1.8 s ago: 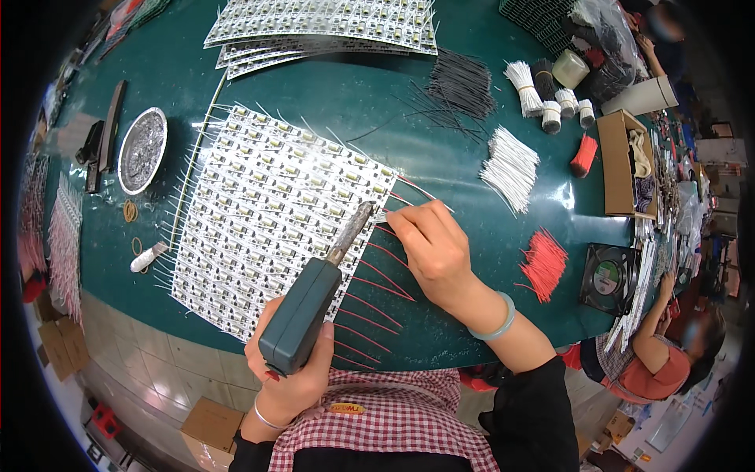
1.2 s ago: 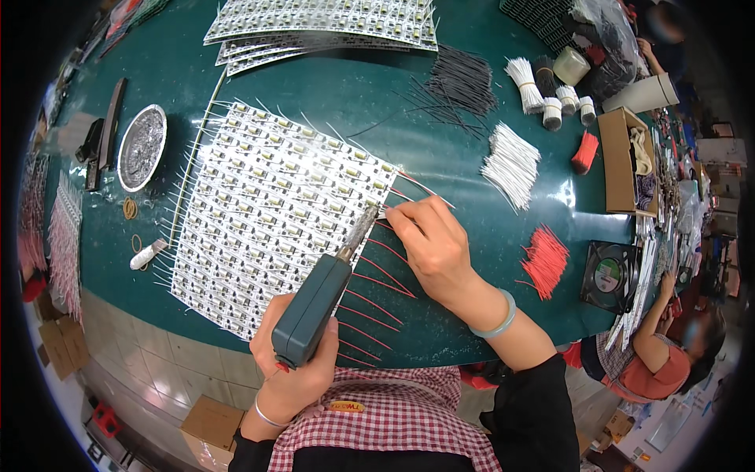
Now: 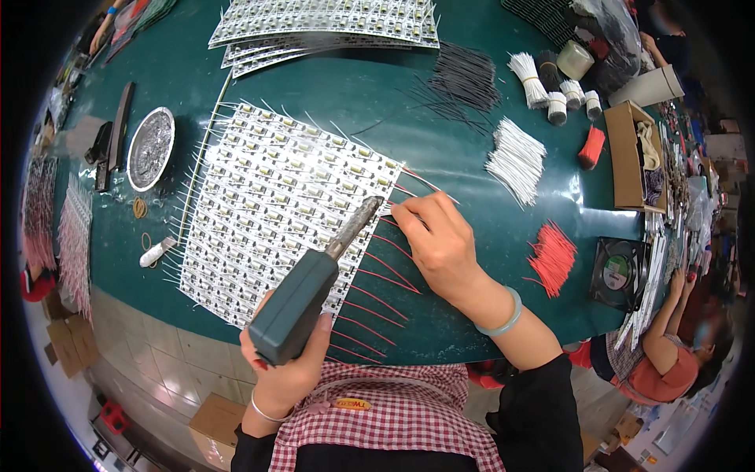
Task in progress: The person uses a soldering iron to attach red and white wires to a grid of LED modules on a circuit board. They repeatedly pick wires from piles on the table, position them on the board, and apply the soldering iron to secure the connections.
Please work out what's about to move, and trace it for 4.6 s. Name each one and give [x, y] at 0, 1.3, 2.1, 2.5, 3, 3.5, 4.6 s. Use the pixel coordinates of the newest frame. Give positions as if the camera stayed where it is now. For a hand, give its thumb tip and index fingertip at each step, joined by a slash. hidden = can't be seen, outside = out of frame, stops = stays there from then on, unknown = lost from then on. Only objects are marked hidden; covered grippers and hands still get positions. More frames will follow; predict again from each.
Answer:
dark green soldering gun: [307, 283] [142, 266] [316, 310] [315, 307] [306, 308] [312, 304] [289, 316]
small bunch of white wires: [388, 209] [392, 208] [382, 227] stops
left hand: [323, 320]/[308, 302] [183, 285]/[161, 263] [328, 333]/[321, 320] [325, 330]/[319, 319] [315, 332]/[309, 319] [319, 331]/[313, 316] [307, 343]/[289, 318]
right hand: [409, 225]/[400, 208] [409, 229]/[405, 209] [399, 247]/[393, 227] [399, 246]/[394, 227] stops

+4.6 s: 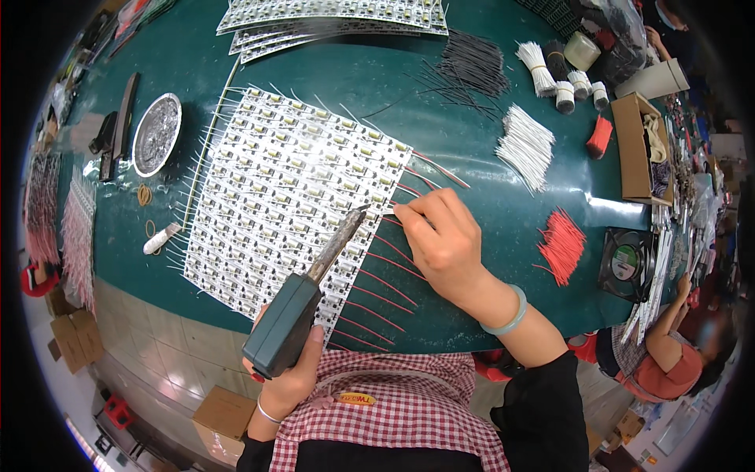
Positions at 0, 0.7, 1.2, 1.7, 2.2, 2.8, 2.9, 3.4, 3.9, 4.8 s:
dark green soldering gun: [295, 303] [311, 310] [315, 310] [310, 312] [305, 317] [308, 325] stops
small bunch of white wires: [389, 210] [384, 224] [383, 225] [383, 226] [383, 226] [377, 240] [377, 241] [376, 240] [375, 238] hidden
left hand: [313, 332]/[295, 306] [323, 335]/[316, 320] [325, 334]/[317, 319] [322, 336]/[314, 322] [320, 340]/[310, 322] [319, 344]/[311, 331] stops
right hand: [410, 226]/[404, 210] [402, 244]/[394, 228] [401, 244]/[393, 228] [401, 245]/[394, 228] [402, 243]/[396, 228] [393, 258]/[387, 243] stops

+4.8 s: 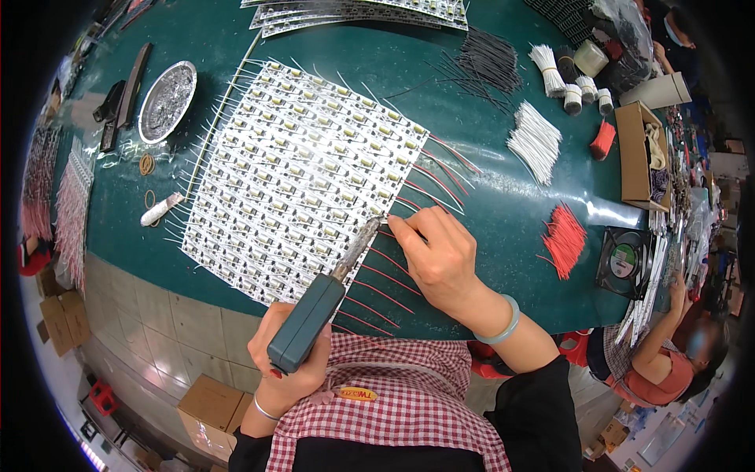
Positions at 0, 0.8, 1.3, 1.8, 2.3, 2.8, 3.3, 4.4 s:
dark green soldering gun: [316, 303] [319, 299] [298, 306] [286, 310] [304, 318] [310, 315] [296, 319] [303, 329]
small bunch of white wires: hidden [386, 218] [386, 219] [386, 222] [380, 235] [379, 235] [378, 234] [371, 251]
left hand: [323, 327]/[318, 314] [325, 322]/[320, 310] [315, 331]/[304, 314] [311, 344]/[289, 309] [315, 340]/[306, 324] [317, 339]/[311, 326] [311, 345]/[302, 329] [311, 349]/[304, 339]

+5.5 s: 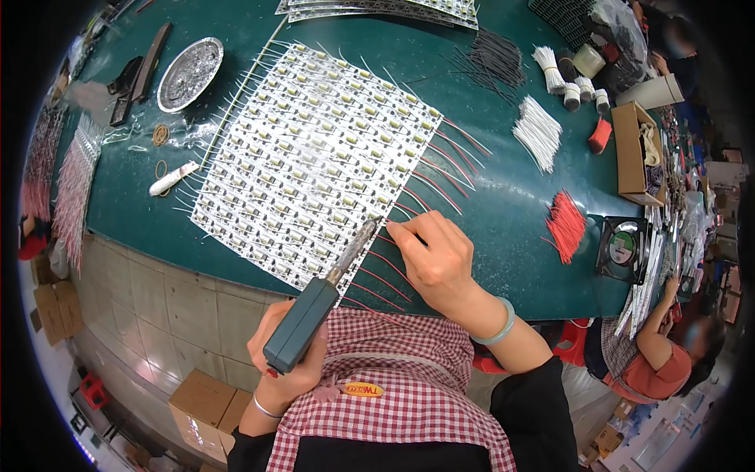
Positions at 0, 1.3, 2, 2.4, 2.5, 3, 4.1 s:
dark green soldering gun: [310, 306] [304, 319] [306, 319] [298, 322] [297, 324] [297, 331] [283, 326]
small bunch of white wires: [386, 224] [377, 242] [377, 240] [379, 239] [376, 239] [371, 253] hidden
left hand: [318, 328]/[313, 313] [314, 339]/[309, 324] [313, 340]/[308, 329] [310, 343]/[303, 327] [309, 345]/[302, 328] [308, 351]/[302, 337] [301, 351]/[288, 335]
right hand: [403, 242]/[396, 228] [392, 254]/[390, 248] [391, 252]/[389, 248] [392, 252]/[389, 246] [393, 251]/[389, 245] [384, 266]/[383, 259] [384, 267]/[382, 261]

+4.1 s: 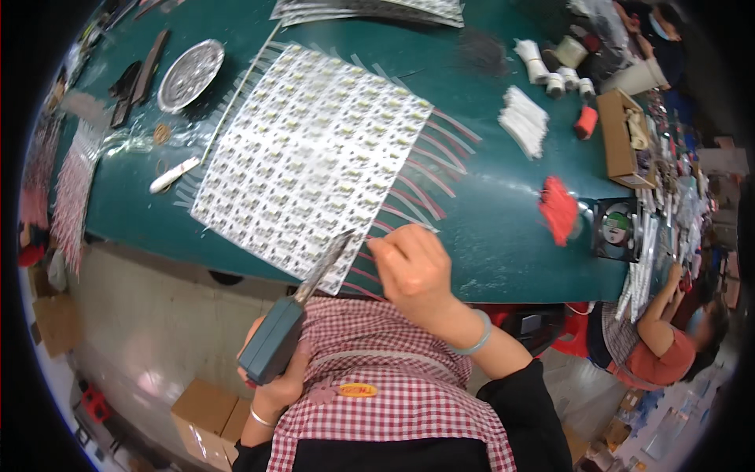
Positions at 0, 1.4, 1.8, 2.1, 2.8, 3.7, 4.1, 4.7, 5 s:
dark green soldering gun: [283, 320] [269, 318] [285, 333] [295, 331] [288, 337] [290, 346] [294, 345] [286, 348] [282, 353]
few white wires: hidden [375, 235] [360, 257] [363, 255] [361, 256] [358, 271] [356, 270] [356, 269] [348, 283]
left hand: [302, 345]/[289, 329] [296, 348]/[282, 328] [302, 356]/[292, 339] [306, 355]/[298, 340] [303, 354]/[294, 344] [301, 362]/[292, 352] [304, 364]/[295, 351] [299, 367]/[289, 354] [295, 371]/[286, 358]
right hand: [381, 254]/[379, 247] [409, 240]/[400, 233] [378, 269]/[372, 260] [380, 271]/[372, 260] [379, 271]/[372, 260] [372, 280]/[369, 273] [371, 281]/[368, 273] [371, 279]/[368, 273] [363, 290]/[360, 284]

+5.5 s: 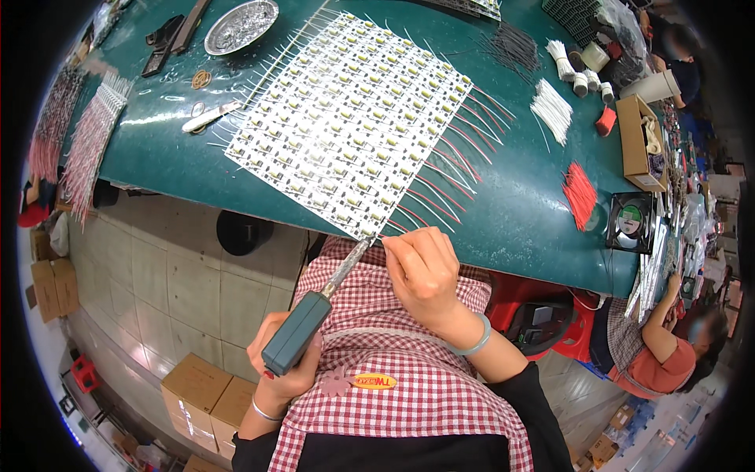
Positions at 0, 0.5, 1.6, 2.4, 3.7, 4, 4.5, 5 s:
dark green soldering gun: [307, 315] [295, 321] [289, 212] [297, 192] [320, 115] [378, 112] [401, 117] [422, 121]
few white wires: [380, 238] [378, 239] [400, 262] [400, 262] hidden hidden hidden hidden
small bunch of black wires: [507, 61] [507, 61] [504, 50] [507, 42] [473, 85] [490, 78] [473, 91] [473, 91]
left hand: [314, 336]/[308, 322] [309, 342]/[301, 328] [313, 253]/[285, 215] [321, 233]/[297, 197] [359, 176]/[318, 123] [400, 170]/[385, 110] [419, 156]/[399, 126] [431, 152]/[421, 134]
right hand: [392, 250]/[391, 240] [392, 250]/[390, 240] [499, 64]/[504, 53] [517, 55]/[512, 49] [498, 103]/[491, 92] [500, 102]/[496, 93] [482, 116]/[478, 96] [482, 118]/[479, 97]

